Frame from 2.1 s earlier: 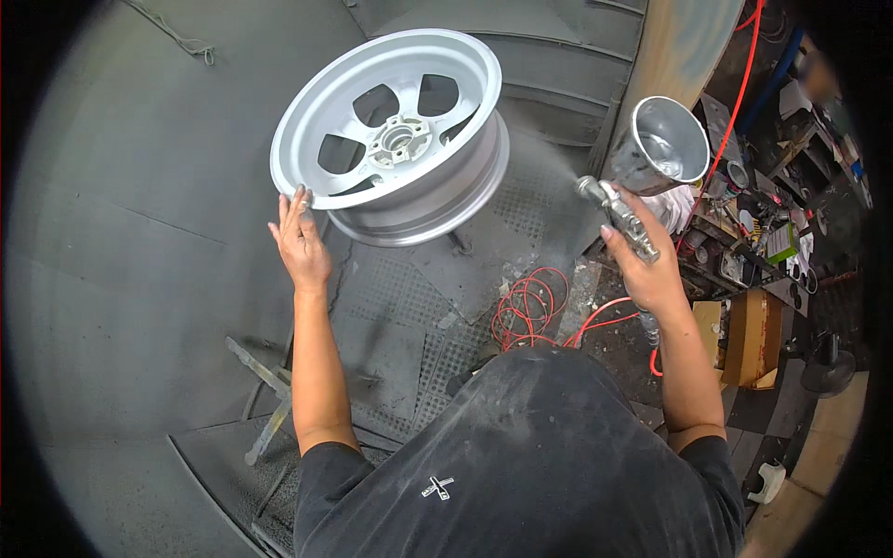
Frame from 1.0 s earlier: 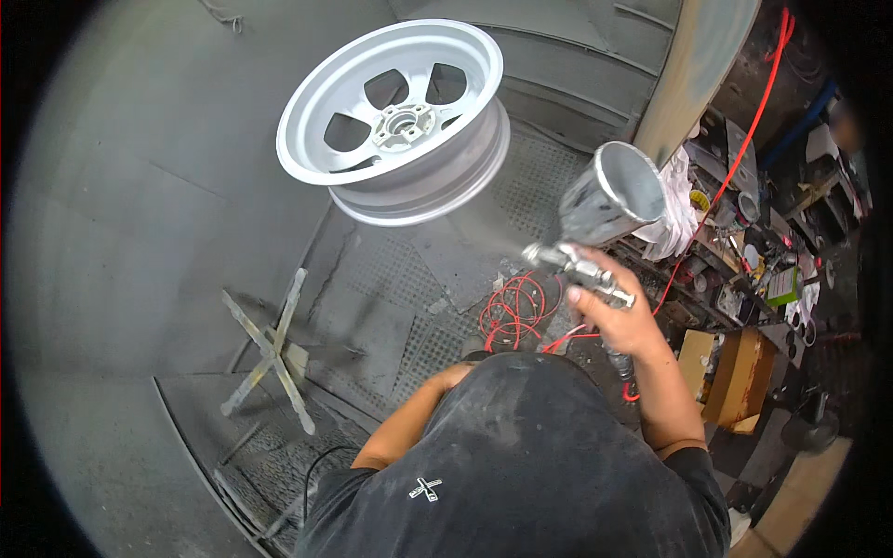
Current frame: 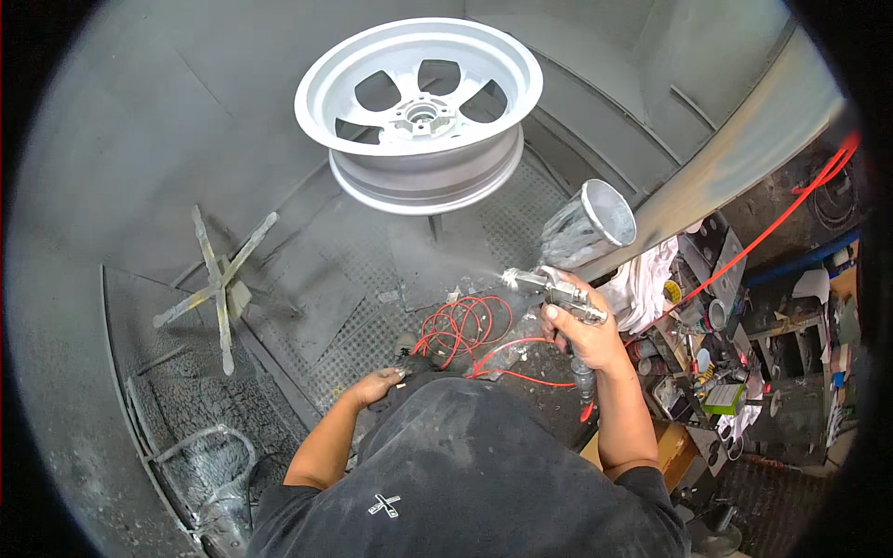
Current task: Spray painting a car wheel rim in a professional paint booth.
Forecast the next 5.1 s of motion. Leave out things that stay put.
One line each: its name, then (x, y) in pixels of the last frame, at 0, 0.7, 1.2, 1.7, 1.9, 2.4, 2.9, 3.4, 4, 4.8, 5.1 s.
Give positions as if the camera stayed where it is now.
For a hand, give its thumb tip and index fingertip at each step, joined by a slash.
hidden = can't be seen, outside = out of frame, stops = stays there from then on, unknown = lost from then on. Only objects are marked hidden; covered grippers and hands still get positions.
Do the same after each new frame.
silver car wheel rim: (421, 117) (397, 102) (403, 105) (393, 98) (392, 92) (408, 96) (412, 99) (405, 101) (406, 90) (397, 77) (407, 98)
metal paint spray gun with cup: (561, 275) (495, 151) outside outside (593, 12) (601, 90) (477, 75) (427, 1) (577, 35) (435, 60) (463, 18)
left hand: (403, 373)/(409, 374) (312, 159)/(340, 163) (332, 124)/(361, 131) (332, 120)/(352, 132) (328, 137)/(348, 145) (420, 260)/(428, 257) (391, 247)/(405, 239) (381, 245)/(395, 242) (375, 236)/(388, 232) (354, 209)/(362, 202) (395, 269)/(413, 257)
right hand: (552, 306)/(547, 272) (478, 188)/(493, 154) (375, 17)/(389, 19) outside (579, 29)/(588, 34) (593, 115)/(596, 97) (470, 105)/(473, 85) (412, 17)/(418, 12) (561, 51)/(563, 42) (422, 85)/(421, 75) (447, 36)/(451, 30)

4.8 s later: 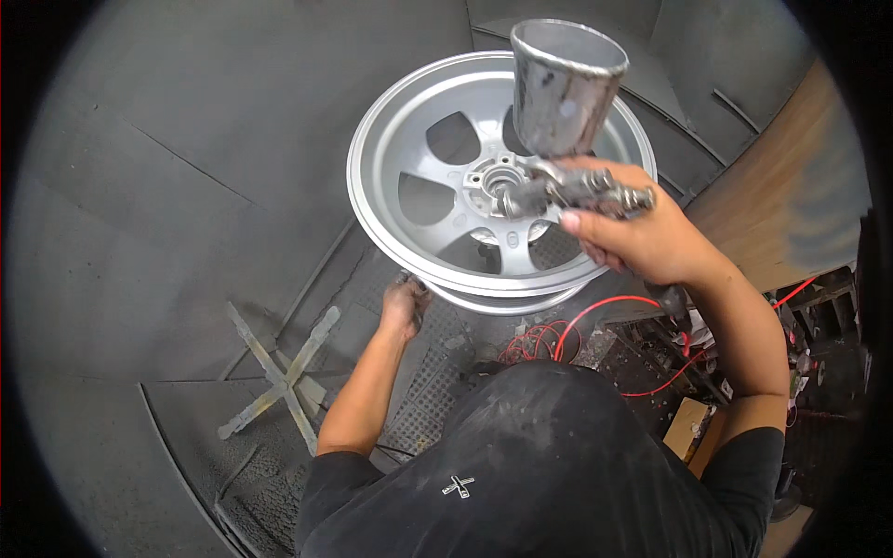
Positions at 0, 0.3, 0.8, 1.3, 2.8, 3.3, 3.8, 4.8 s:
metal paint spray gun with cup: (569, 174) (575, 90) (674, 160) (679, 230) (608, 226) (685, 138) (619, 223) (625, 216)
left hand: (430, 298)/(436, 287) (495, 360)/(508, 340) (462, 333)/(471, 313) (416, 296)/(424, 279) (420, 300)/(420, 282) (448, 324)/(455, 306) (501, 346)/(510, 327) (424, 305)/(434, 295)
right hand: (568, 224)/(545, 188) (564, 122)/(554, 103) (666, 186)/(660, 176) (673, 272)/(658, 231) (606, 268)/(589, 225) (674, 171)/(666, 142) (619, 273)/(602, 232) (622, 257)/(609, 211)

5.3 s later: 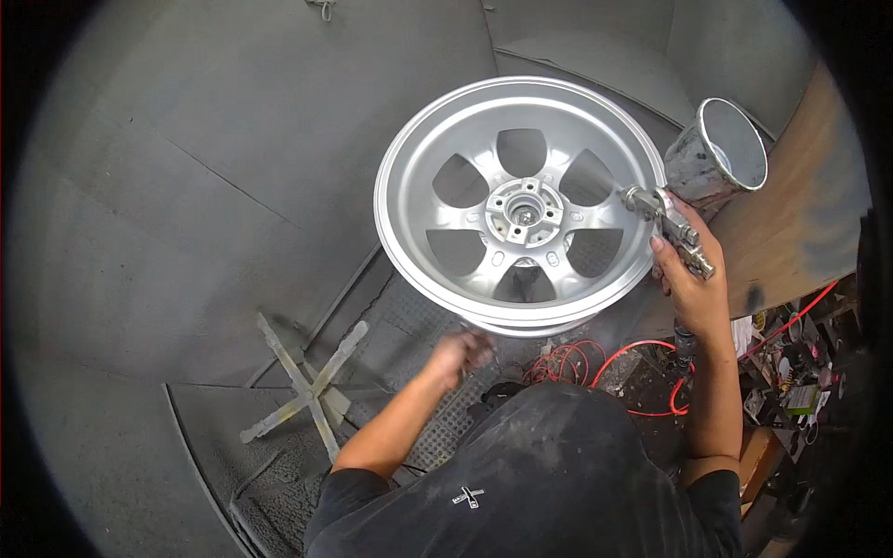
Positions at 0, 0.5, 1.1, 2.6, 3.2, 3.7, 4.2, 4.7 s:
metal paint spray gun with cup: (675, 212) (657, 230) (692, 230) (677, 322) (616, 456) (502, 554) outside outside
left hand: (471, 341)/(480, 329) (516, 367)/(527, 355) (466, 321)/(472, 306) (481, 344)/(477, 331) (513, 471)/(500, 466) (554, 556)/(548, 556) outside (610, 542)/(605, 541)
right hand: (655, 244)/(660, 206) (634, 267)/(627, 228) (660, 255)/(667, 219) (657, 341)/(661, 314) (616, 460)/(595, 446) (519, 539)/(496, 530) outside outside

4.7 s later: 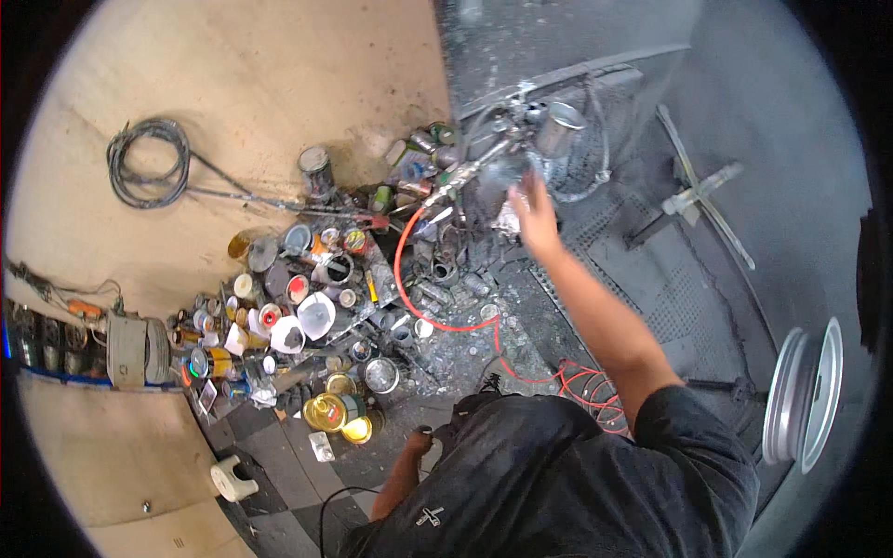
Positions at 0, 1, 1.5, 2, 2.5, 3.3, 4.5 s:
silver car wheel rim: (804, 395) (804, 395) (804, 395) (804, 395) (807, 404) (828, 413) (768, 388)
left hand: (434, 434)/(431, 429) (586, 438)/(584, 431) (677, 348)/(667, 340) (847, 368)/(850, 360) (834, 397)/(828, 379) unknown
right hand: (507, 198)/(524, 179) (583, 462)/(586, 457) (696, 408)/(687, 406) (771, 350)/(775, 344) (767, 381)/(777, 372) (759, 371)/(762, 362) (700, 448)/(689, 446)

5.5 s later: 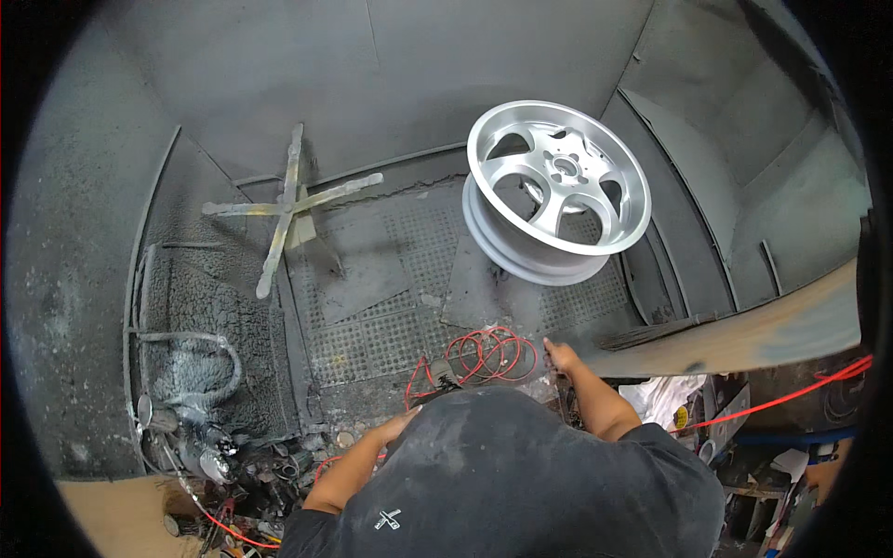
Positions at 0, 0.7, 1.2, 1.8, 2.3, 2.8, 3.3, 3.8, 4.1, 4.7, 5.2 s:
metal paint spray gun with cup: (159, 430) (159, 430) (159, 430) (197, 409) (551, 320) (644, 302) (611, 199) (611, 172) (600, 156) (657, 247) (655, 368)
left hand: (420, 413)/(427, 419) (370, 444)/(374, 444) (196, 470)/(187, 476) (232, 451)/(225, 451) (481, 396)/(475, 377) (561, 297)/(576, 262) (558, 190)/(560, 155) (557, 230)/(584, 206) (548, 193)/(569, 169) (501, 190)/(514, 170) (508, 399)/(512, 404)
right hand: (541, 338)/(541, 355) (502, 453)/(518, 458) (445, 416)/(456, 422) (349, 469)/(348, 449) (501, 337)/(540, 308) (612, 334)/(626, 294) (579, 261)/(586, 230) (585, 241)/(596, 228) (576, 213)/(587, 203) (627, 283)/(639, 268) (601, 388)/(609, 361)

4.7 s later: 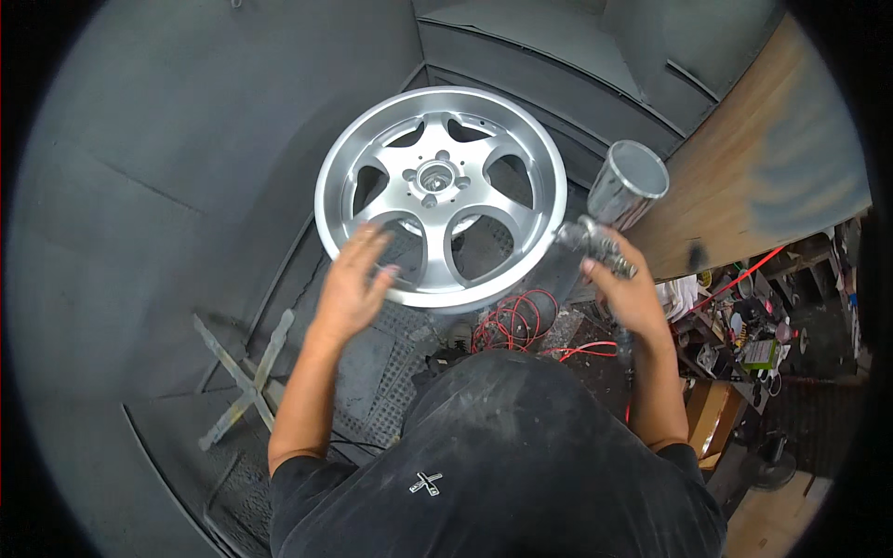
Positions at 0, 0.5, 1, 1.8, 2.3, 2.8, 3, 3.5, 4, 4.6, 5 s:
metal paint spray gun with cup: (604, 236) (648, 344) (642, 359) (625, 371) (674, 341) (679, 341) (665, 335) (665, 335) (617, 353) (640, 377) (639, 347)
left hand: (394, 268)/(386, 234) (553, 423)/(559, 412) (475, 351)/(462, 325) (441, 317)/(433, 286) (408, 314)/(404, 284) (348, 282)/(356, 267) (392, 292)/(394, 269) (429, 315)/(423, 283) (409, 314)/(412, 282) (350, 282)/(354, 263) (426, 291)/(428, 266)
right hand: (587, 263)/(587, 228) (627, 369)/(618, 334) (621, 378)/(616, 348) (605, 387)/(600, 358) (641, 356)/(647, 324) (649, 355)/(654, 321) (636, 354)/(642, 320) (632, 350)/(639, 321) (601, 372)/(601, 346) (619, 401)/(618, 365) (616, 370)/(615, 339)

